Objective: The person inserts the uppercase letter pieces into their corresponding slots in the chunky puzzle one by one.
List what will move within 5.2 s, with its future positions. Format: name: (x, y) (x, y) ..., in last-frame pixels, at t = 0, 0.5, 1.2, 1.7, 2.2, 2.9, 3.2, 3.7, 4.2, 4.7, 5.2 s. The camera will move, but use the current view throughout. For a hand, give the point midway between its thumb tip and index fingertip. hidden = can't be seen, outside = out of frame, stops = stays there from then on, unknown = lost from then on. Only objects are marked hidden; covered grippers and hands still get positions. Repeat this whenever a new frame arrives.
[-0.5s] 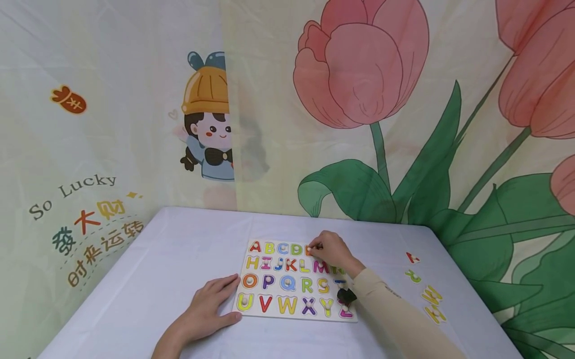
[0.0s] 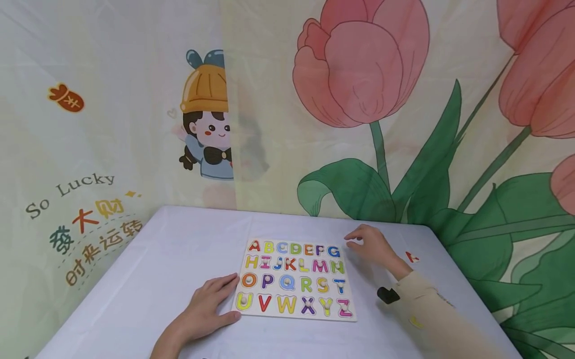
red letter V piece: (412, 257) (412, 257) (411, 257) (387, 264) (381, 271) (379, 271) (379, 271) (365, 269) (338, 276) (310, 287) (278, 298)
right hand: (346, 243) (405, 253) (413, 259) (387, 265) (380, 273) (382, 274) (382, 274) (364, 269) (335, 276) (306, 287) (273, 298)

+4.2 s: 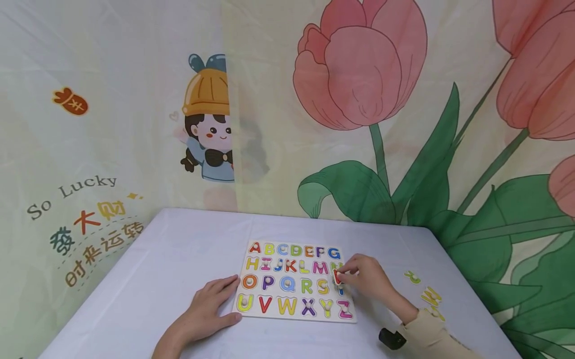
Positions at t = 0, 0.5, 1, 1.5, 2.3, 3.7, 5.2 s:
red letter V piece: (339, 277) (310, 288) (279, 299) (265, 304) stops
green letter R piece: (412, 277) (412, 277) (412, 277) (412, 277) (412, 277) (411, 277) (393, 284)
right hand: (336, 277) (306, 288) (274, 299) (261, 303) (273, 295) (414, 280) (396, 283)

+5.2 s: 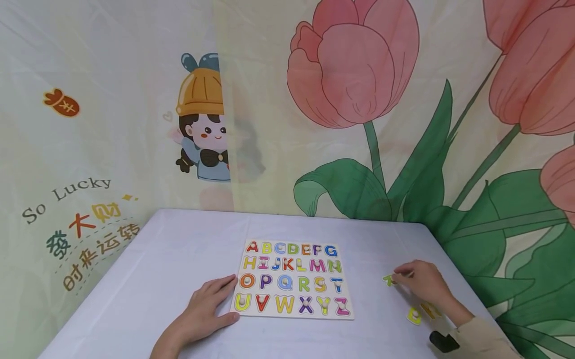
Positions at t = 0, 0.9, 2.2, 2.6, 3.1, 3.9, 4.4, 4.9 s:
green letter R piece: (390, 280) (382, 277) (305, 283) stops
right hand: (392, 279) (385, 278) (302, 283) (299, 283) (302, 282) (401, 305) (415, 318) (410, 316)

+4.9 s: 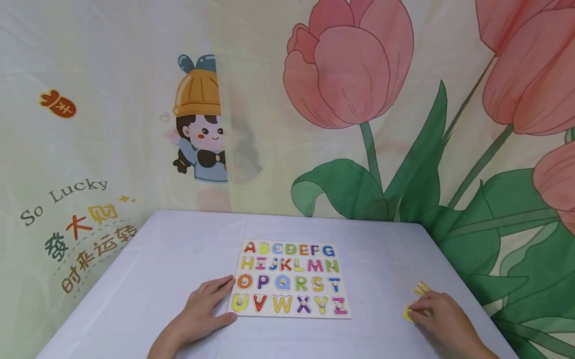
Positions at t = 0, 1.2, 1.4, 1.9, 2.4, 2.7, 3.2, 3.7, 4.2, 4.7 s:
yellow letter B piece: (410, 314) (312, 268) (298, 262) (276, 251) (263, 249) stops
right hand: (407, 315) (309, 269) (294, 263) (271, 251) (260, 247) (259, 247) (260, 248) (285, 248) (327, 258) (388, 277)

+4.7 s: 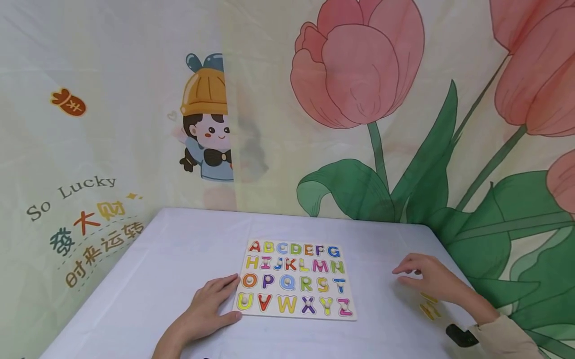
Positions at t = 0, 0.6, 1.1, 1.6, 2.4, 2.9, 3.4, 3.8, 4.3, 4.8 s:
yellow letter W piece: (429, 297) (430, 294) (422, 292) (397, 287) (396, 289) (393, 288) (366, 290) (350, 299) (329, 306) (308, 305)
right hand: (394, 279) (430, 295) (425, 294) (401, 290) (398, 293) (394, 293) (367, 294) (351, 302) (330, 310) (306, 311)

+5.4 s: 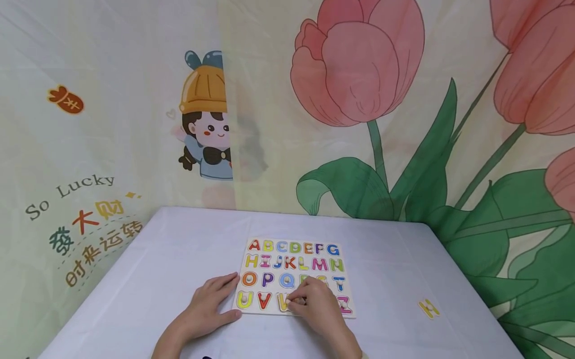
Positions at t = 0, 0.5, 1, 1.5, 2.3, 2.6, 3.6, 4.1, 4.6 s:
right hand: (285, 305) (283, 304) (281, 303) (281, 304) (298, 297) (341, 293) (430, 306) stops

